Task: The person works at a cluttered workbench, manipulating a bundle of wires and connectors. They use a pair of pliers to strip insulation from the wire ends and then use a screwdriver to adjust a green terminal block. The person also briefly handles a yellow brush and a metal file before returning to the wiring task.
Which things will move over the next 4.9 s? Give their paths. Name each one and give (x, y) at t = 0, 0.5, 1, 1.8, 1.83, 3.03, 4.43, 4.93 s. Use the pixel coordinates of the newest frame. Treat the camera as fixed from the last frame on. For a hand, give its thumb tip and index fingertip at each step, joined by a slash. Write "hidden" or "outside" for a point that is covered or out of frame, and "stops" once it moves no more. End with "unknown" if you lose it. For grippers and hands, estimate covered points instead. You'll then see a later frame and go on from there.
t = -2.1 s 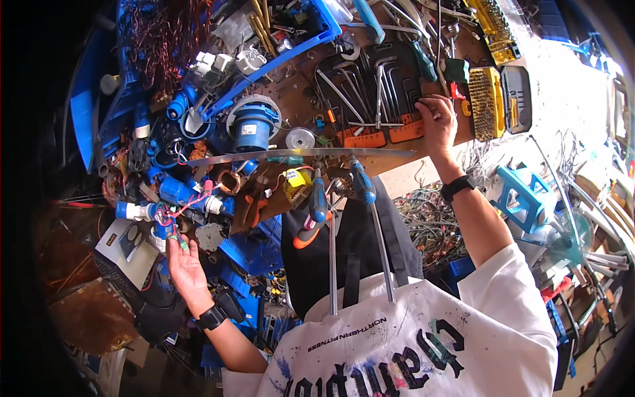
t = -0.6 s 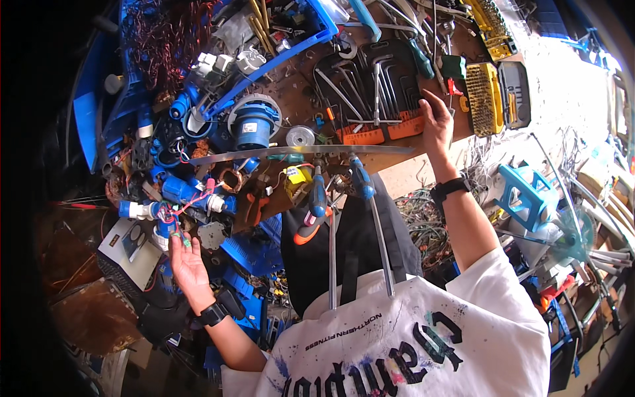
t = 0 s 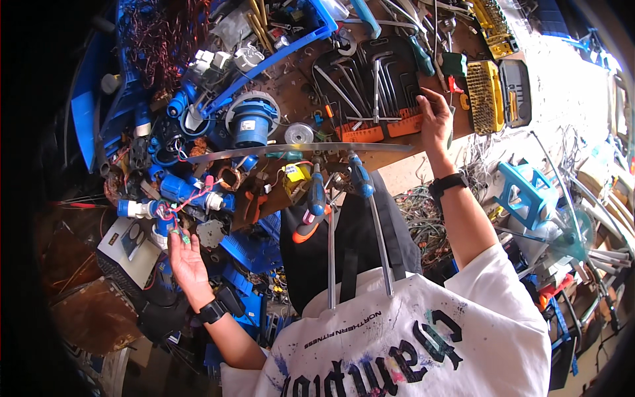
red wire bundle with green terminal blocks: (182, 206) (193, 195) (185, 185) (179, 164) stops
small dark hex key: (406, 95) (406, 95) (406, 95) hidden hidden (403, 101) (429, 97) (426, 90)
left hand: (171, 236)/(172, 229) (192, 211)/(189, 208) (181, 198)/(178, 196) (396, 144)/(411, 130) (395, 145)/(410, 130) (385, 144)/(403, 122) (384, 146)/(398, 133) (380, 146)/(392, 137)
right hand: (418, 97)/(420, 90) (422, 99)/(426, 94) (425, 98)/(424, 92) (424, 99)/(408, 75) (424, 99)/(408, 74) (407, 102)/(409, 97) (436, 94)/(431, 102) (434, 98)/(427, 80)

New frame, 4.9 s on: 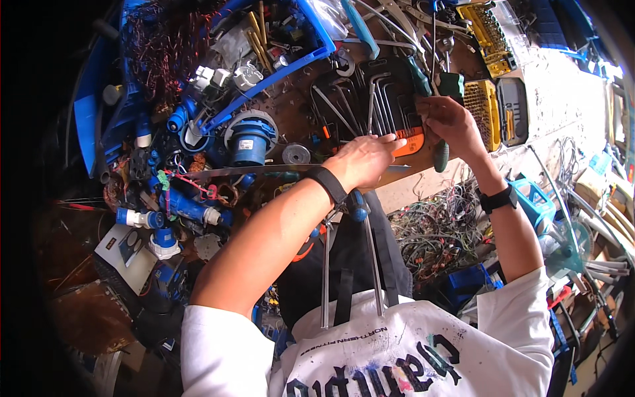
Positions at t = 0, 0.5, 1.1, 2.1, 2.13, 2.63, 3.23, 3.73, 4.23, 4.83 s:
small dark hex key: (423, 112) (417, 111) (415, 114) (410, 116) (410, 115) (410, 113) (410, 113) hidden hidden hidden
left hand: (376, 167)/(389, 158) (372, 168)/(389, 161) (374, 166)/(388, 160) (375, 165)/(397, 149) (375, 165)/(398, 148) (374, 165)/(398, 149) (383, 161)/(397, 146) (379, 165)/(392, 153) (375, 168)/(393, 153) (374, 166)/(386, 156)
right hand: (430, 120)/(424, 101) (429, 121)/(424, 103) (422, 118)/(419, 102) (416, 112)/(416, 105) (416, 112)/(417, 104) (414, 107)/(417, 102) (413, 108)/(414, 103) (403, 113)/(408, 111) (402, 116)/(405, 112) (410, 128)/(409, 122)

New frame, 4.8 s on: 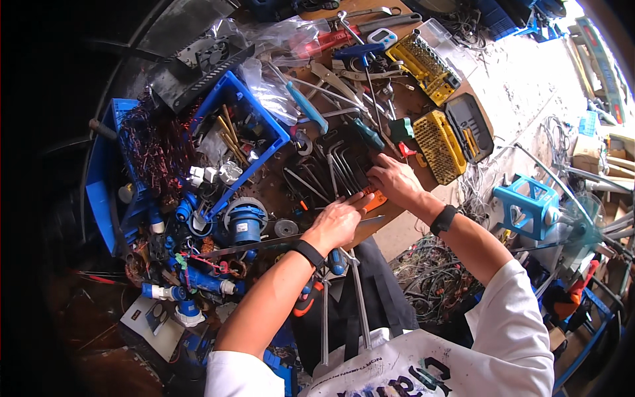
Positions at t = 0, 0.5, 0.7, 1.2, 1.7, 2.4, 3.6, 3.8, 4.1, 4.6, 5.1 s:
left hand: (353, 222)/(362, 211) (352, 224)/(363, 213) (355, 222)/(366, 208) (273, 252)/(273, 228) (237, 305)/(235, 289) (238, 320)/(234, 306) (242, 303)/(243, 294) (257, 300)/(253, 289) (270, 293)/(255, 278) (278, 289)/(260, 274) (280, 292)/(269, 277)
right hand: (375, 181)/(373, 176) (374, 191)/(372, 178) (384, 189)/(383, 179) (453, 170)/(454, 167) (454, 171)/(457, 167) (459, 163)/(462, 159) (401, 278)/(401, 273) (393, 274)/(392, 269) (393, 274)/(392, 269) (387, 281)/(387, 276) (382, 283)/(381, 278)

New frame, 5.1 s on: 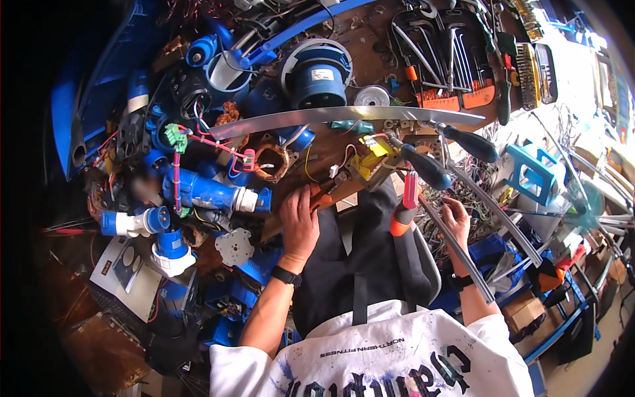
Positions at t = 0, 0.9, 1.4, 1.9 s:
left hand: (315, 211)/(306, 187) (366, 163)/(374, 140) (381, 112)/(384, 88) (378, 111)/(382, 96)

